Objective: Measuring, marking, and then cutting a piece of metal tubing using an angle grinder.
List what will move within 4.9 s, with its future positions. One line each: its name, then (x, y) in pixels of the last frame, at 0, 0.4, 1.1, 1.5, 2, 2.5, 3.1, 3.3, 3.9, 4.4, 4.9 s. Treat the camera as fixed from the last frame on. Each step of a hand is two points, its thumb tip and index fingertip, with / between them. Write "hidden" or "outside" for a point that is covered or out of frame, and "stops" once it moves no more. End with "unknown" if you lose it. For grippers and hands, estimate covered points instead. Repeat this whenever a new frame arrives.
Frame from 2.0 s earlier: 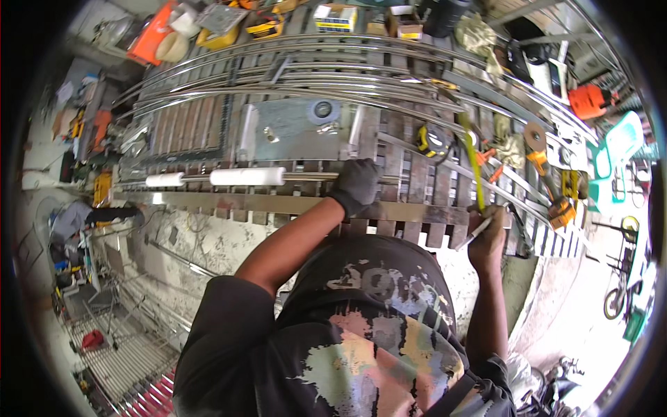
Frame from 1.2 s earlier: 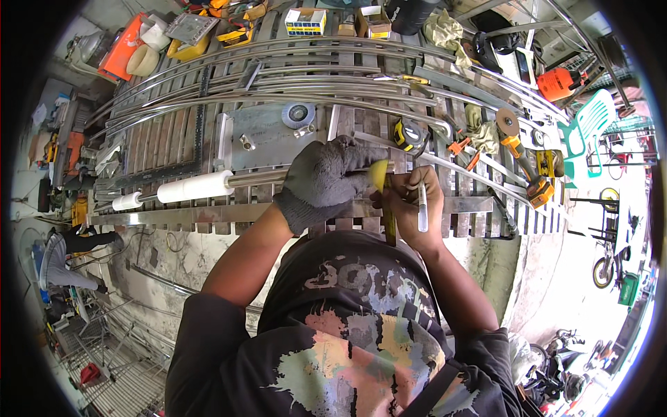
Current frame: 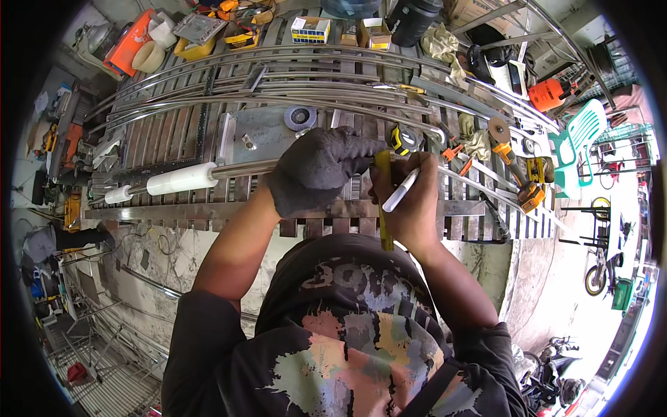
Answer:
steel tube with white wrapping: (229, 172) (230, 173) (239, 174) (238, 176) (251, 175) (252, 173) (253, 171) (252, 171) (256, 168) stops
yellow measuring tape strip: (384, 182) (383, 177) (388, 172) (390, 166) (384, 167) (388, 163) stops
white marker pen with red label: (401, 191) (425, 190) (425, 208) (422, 215) (441, 210) (439, 203) (438, 191) (446, 198) (446, 191) (451, 206) (445, 210)
left hand: (353, 161)/(377, 147) (356, 162)/(377, 149) (354, 203)/(346, 195) (396, 180)/(405, 162) (388, 173)/(395, 166) (396, 176)/(397, 186) (393, 169)/(394, 176) (392, 165)/(403, 177) (390, 163)/(409, 179) (394, 170)/(401, 199) (394, 167)/(407, 189)
right hand: (382, 171)/(405, 168) (379, 171)/(407, 166) (387, 180)/(412, 181) (396, 183)/(422, 183) (415, 169)/(442, 167) (407, 161)/(429, 156) (412, 157)/(431, 147) (412, 157)/(429, 148) (414, 150)/(432, 139) (406, 155)/(437, 151) (406, 153)/(438, 156)

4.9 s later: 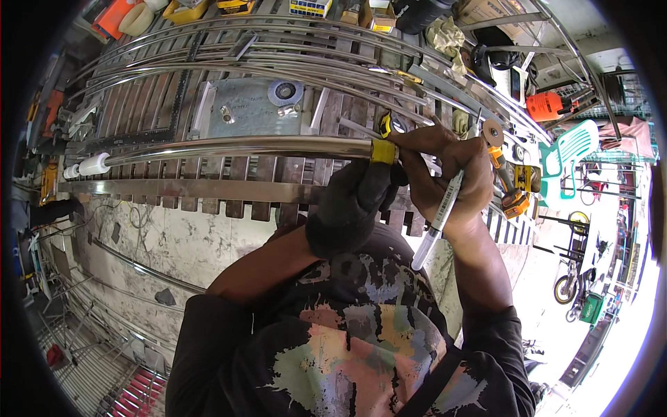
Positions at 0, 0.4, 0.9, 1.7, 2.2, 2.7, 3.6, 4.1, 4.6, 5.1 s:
steel tube with white wrapping: (231, 146) (231, 144) (231, 143) (232, 140) (203, 138) (207, 146) (229, 152) stops
yellow measuring tape strip: (384, 152) (384, 149) (385, 147) (387, 145) (421, 149) (399, 150) (383, 159) stops
white marker pen with red label: (440, 217) (437, 217) (436, 216) (442, 205) (457, 194) (529, 181) (462, 235) (445, 206) (448, 198) (452, 201)
left hand: (387, 160)/(397, 185) (386, 161)/(394, 183) (384, 160)/(397, 177) (383, 158)/(404, 169) (418, 168)/(420, 174) (394, 180)/(403, 179) (386, 170)/(395, 187) (386, 172)/(395, 193) stops
right hand: (403, 147)/(442, 156) (403, 144)/(441, 153) (402, 141)/(441, 158) (407, 142)/(444, 148) (438, 153)/(441, 135) (514, 168)/(481, 126) (415, 195)/(425, 183) (438, 163)/(436, 157) (399, 171)/(432, 160) (400, 173)/(437, 162)

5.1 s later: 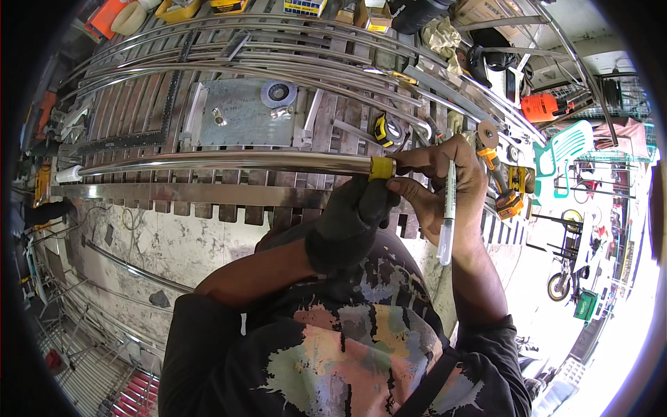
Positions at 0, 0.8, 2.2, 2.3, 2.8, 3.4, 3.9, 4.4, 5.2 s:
yellow measuring tape strip: (381, 168) (379, 167) (374, 164) (375, 163) (373, 162) (375, 160) (361, 163) (375, 160) (377, 162)
white marker pen with red label: (448, 208) (449, 208) (255, 161) (255, 160) (252, 150) (251, 146) (279, 29) (503, 177) (453, 242)
left hand: (380, 182)/(391, 198) (380, 190)/(392, 195) (379, 180)/(384, 195) (379, 179)/(386, 194) (375, 179)/(383, 193) (376, 177)/(385, 189) (342, 172)/(366, 195) (379, 172)/(386, 186) (380, 172)/(386, 192)
right hand: (396, 179)/(435, 169) (398, 178)/(435, 168) (293, 169)/(298, 143) (294, 171)/(299, 146) (295, 175)/(298, 146) (291, 172)/(284, 141) (298, 86)/(308, 74) (460, 164)/(454, 139) (408, 213)/(410, 186)

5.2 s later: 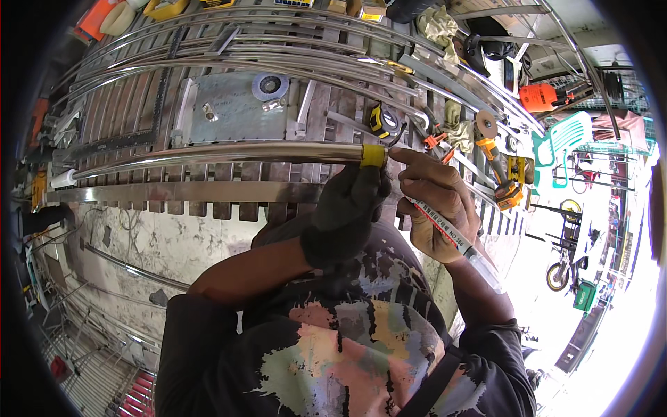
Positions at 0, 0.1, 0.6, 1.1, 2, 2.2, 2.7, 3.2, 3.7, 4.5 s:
white marker pen with red label: (454, 240) (452, 240) (444, 239) (454, 221) (472, 184) (467, 106) (431, 82) (428, 80) (424, 77) (414, 85)
right hand: (406, 210)/(408, 181) (405, 209)/(407, 181) (400, 196)/(404, 178) (408, 188)/(408, 171) (412, 164)/(415, 156) (451, 111)/(435, 112) (408, 108)/(400, 120) (400, 113)/(394, 121) (397, 114)/(393, 118) (398, 104)/(387, 118)

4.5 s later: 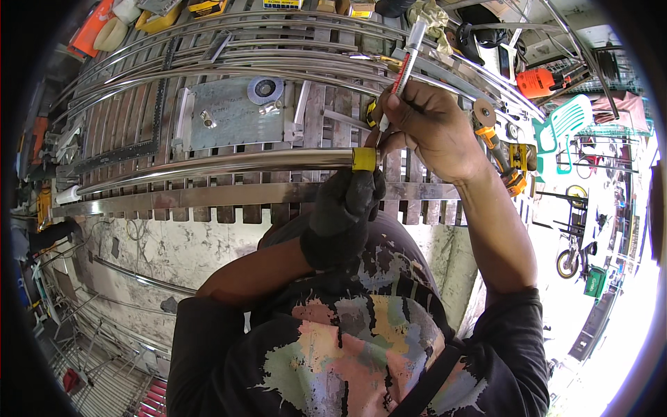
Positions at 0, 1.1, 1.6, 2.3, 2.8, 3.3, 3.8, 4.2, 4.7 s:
yellow measuring tape strip: (364, 158) (348, 166) (352, 165) (350, 169) (349, 167) (348, 166) stops
white marker pen with red label: (402, 77) (393, 81) (392, 85) (387, 95) (385, 100) (386, 106) (386, 118) (382, 117) (378, 118)
left hand: (366, 169)/(379, 185) (352, 177)/(363, 187) (344, 167)/(364, 199) (342, 178)/(357, 191) (345, 176)/(357, 190) (347, 176)/(357, 190) (355, 174)/(365, 181) (351, 175)/(362, 181) (349, 173)/(358, 182)
right hand: (387, 98)/(379, 113) (379, 97)/(364, 111) (383, 97)/(366, 114) (380, 103)/(365, 122) (379, 113)/(364, 127) (381, 116)/(365, 128) (385, 122)/(370, 124) (380, 122)/(364, 123) (375, 125)/(361, 123)

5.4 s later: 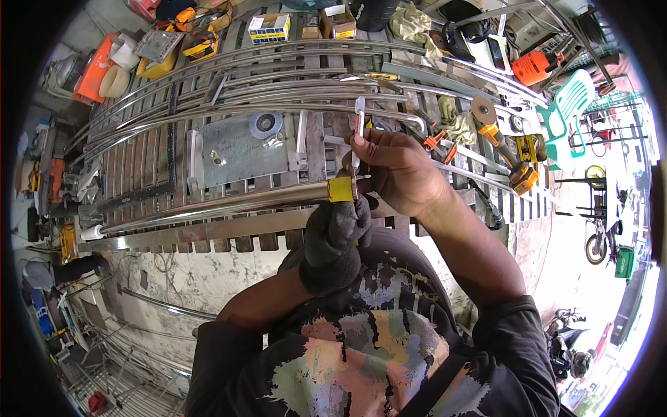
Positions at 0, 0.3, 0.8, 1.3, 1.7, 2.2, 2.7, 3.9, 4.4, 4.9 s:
steel tube with white wrapping: (217, 208) (215, 209) (215, 188) (219, 195) (220, 199) (223, 202) (212, 214) (166, 221) stops
yellow measuring tape strip: (340, 190) (336, 189) (330, 161) (355, 201) (357, 200) (442, 102) (430, 112) stops
white marker pen with red label: (359, 131) (364, 119) (408, 121) (367, 160) (357, 169) (477, 108) (419, 116) (285, 146) (299, 156) (231, 143)
left hand: (339, 205)/(353, 209) (336, 200)/(350, 208) (355, 165)/(366, 184) (343, 199)/(350, 190) (303, 193)/(299, 176) (309, 197)/(307, 181) (310, 205)/(302, 190) (252, 191)/(256, 185) (270, 181)/(266, 182) (225, 144)/(222, 127)
right hand: (353, 134)/(350, 146) (364, 119)/(355, 131) (374, 119)/(380, 111) (346, 173)/(351, 154) (343, 180)/(354, 160) (458, 106)/(474, 105) (420, 116)/(419, 112) (264, 160)/(272, 152) (274, 158)/(287, 176) (402, 207)/(412, 198)

